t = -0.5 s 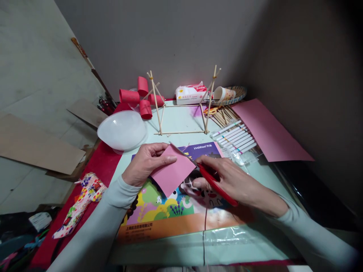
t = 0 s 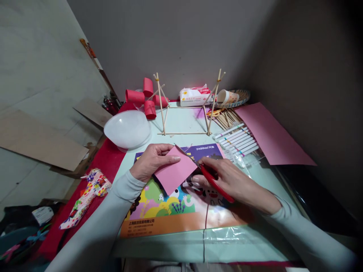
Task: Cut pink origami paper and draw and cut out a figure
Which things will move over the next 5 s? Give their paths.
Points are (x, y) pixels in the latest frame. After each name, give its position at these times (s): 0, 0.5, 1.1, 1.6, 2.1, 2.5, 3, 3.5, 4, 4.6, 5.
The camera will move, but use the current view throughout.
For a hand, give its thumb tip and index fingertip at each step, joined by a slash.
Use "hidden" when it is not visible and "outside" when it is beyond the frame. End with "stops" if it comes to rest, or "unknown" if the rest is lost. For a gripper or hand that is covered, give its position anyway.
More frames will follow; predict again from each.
red-handled scissors: (205, 172) (206, 173) (213, 155) (221, 148) (226, 144) (218, 146) (235, 142) (217, 148) (210, 152) (226, 171) (230, 176)
creased pink paper piece: (175, 170) (177, 173) (179, 186) (196, 163) (196, 156) (189, 148) (178, 144) (187, 140) (176, 165) (152, 154) (154, 159)
left hand: (184, 161)/(183, 157) (186, 162)/(185, 158) (191, 178)/(188, 162) (199, 186)/(196, 146) unknown
right hand: (192, 176)/(205, 178) (190, 175)/(208, 182) (199, 161)/(201, 156) (207, 151)/(211, 145) (214, 145)/(215, 138) (206, 152)/(215, 140) (218, 143)/(226, 133) (202, 153)/(216, 138) (204, 156)/(207, 147) (239, 181)/(213, 165) (247, 183)/(203, 186)

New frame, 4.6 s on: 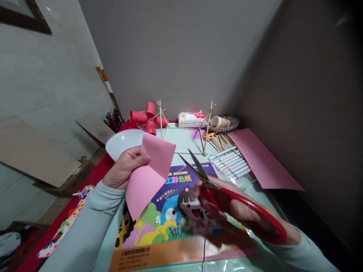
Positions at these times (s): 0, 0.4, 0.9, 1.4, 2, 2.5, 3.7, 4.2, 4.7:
red-handled scissors: (218, 193) (221, 197) (220, 196) (219, 196) (217, 195) hidden (210, 190) stops
creased pink paper piece: (151, 172) (152, 177) (158, 183) (157, 181) (157, 179) (161, 183) (165, 189) (167, 189) (168, 190)
left hand: (154, 156)/(155, 152) (154, 161)/(155, 157) (161, 169)/(156, 168) (161, 167)/(156, 168) (160, 166)/(156, 168) (166, 171)/(161, 172) (168, 177)/(165, 171) (168, 179)/(164, 176) (170, 179)/(164, 180)
right hand: (228, 202)/(207, 186) (234, 204)/(198, 207) (227, 198)/(203, 210) (224, 195)/(211, 213) (212, 189)/(209, 214) unknown

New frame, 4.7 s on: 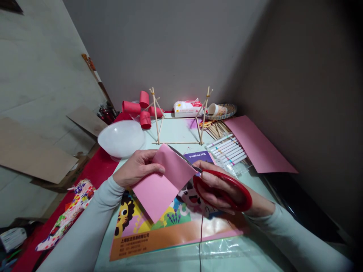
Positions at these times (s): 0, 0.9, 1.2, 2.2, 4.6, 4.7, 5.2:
red-handled scissors: (206, 179) (206, 180) (205, 179) (211, 160) (202, 155) stops
left hand: (166, 169)/(160, 170) (170, 173)/(176, 155) (171, 173)/(175, 156) (167, 167)/(167, 143) unknown

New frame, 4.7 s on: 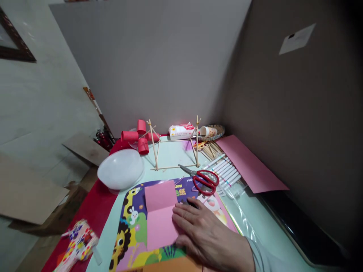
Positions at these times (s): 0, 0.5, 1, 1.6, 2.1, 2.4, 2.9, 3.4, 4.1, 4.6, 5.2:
creased pink paper piece: (162, 212) (159, 210) (162, 207) (168, 205) (204, 178) (202, 205) (193, 234) (187, 226) (184, 217) stops
creased pink paper piece: hidden hidden hidden (172, 232) (173, 230) (157, 214) (133, 238) stops
thin pink paper strip: hidden hidden hidden hidden hidden hidden outside outside (244, 144) hidden hidden
right hand: (175, 238)/(172, 226) (177, 235)/(172, 226) (177, 242)/(175, 228) (187, 216)/(185, 216) (223, 172)/(222, 169) (201, 187)/(198, 172) (173, 205)/(164, 192) outside (238, 133)/(235, 134) (215, 154)/(217, 160) (213, 160)/(216, 164)

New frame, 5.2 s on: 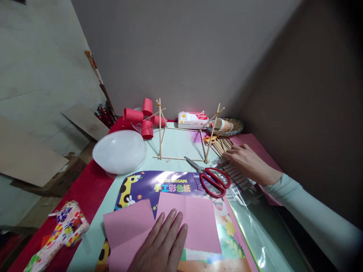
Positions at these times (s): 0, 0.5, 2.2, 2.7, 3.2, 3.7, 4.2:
left hand: outside/(187, 226) (184, 261)/(187, 229) unknown
right hand: (227, 158)/(228, 163) (232, 157)/(233, 162) (135, 113)/(132, 104) (140, 124)/(143, 118) (140, 120)/(143, 115) (128, 136)/(139, 132) (127, 138)/(140, 137)

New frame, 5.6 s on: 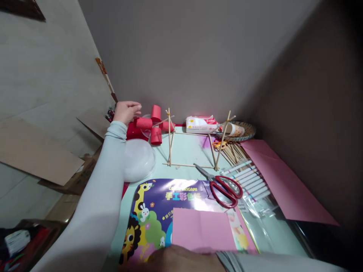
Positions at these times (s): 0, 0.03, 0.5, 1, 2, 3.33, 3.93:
creased pink paper piece: (145, 257) (145, 257) outside (178, 177) (176, 177) (177, 185) (177, 185)
left hand: (141, 106)/(141, 106) (142, 107)/(141, 106) (147, 104)/(147, 101) (177, 116)/(177, 110) (176, 192)/(189, 185) unknown
right hand: outside outside (174, 247)/(166, 256) (193, 175)/(193, 173) (241, 229)/(226, 210) (172, 112)/(173, 112) (167, 115)/(168, 115)

